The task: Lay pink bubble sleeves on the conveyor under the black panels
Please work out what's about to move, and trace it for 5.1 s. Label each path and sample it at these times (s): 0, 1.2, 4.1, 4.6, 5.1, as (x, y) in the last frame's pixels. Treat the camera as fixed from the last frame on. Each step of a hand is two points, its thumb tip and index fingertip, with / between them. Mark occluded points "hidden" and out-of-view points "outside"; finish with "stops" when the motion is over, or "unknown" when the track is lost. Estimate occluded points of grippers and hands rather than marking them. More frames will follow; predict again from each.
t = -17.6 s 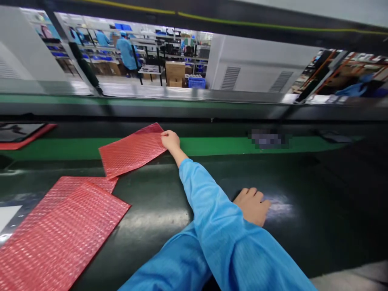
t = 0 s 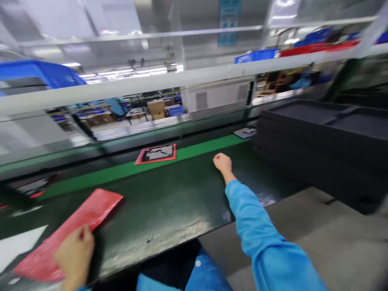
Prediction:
black panel: (246, 133) (237, 132) hidden hidden hidden
right hand: (216, 160)/(214, 159) (222, 137)/(224, 136) unknown

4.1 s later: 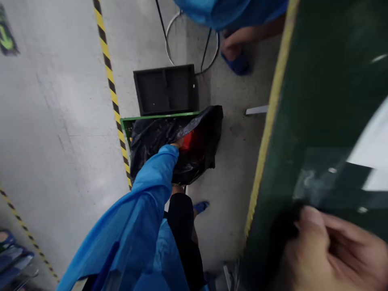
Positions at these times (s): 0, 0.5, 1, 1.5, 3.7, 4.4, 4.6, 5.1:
bunch of pink bubble sleeves: (189, 142) (188, 145) (188, 148) (177, 166) hidden hidden outside outside

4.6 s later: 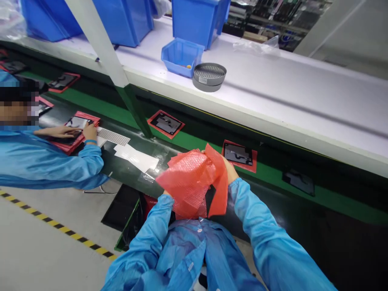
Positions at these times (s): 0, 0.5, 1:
bunch of pink bubble sleeves: (196, 185) (195, 181) (188, 180)

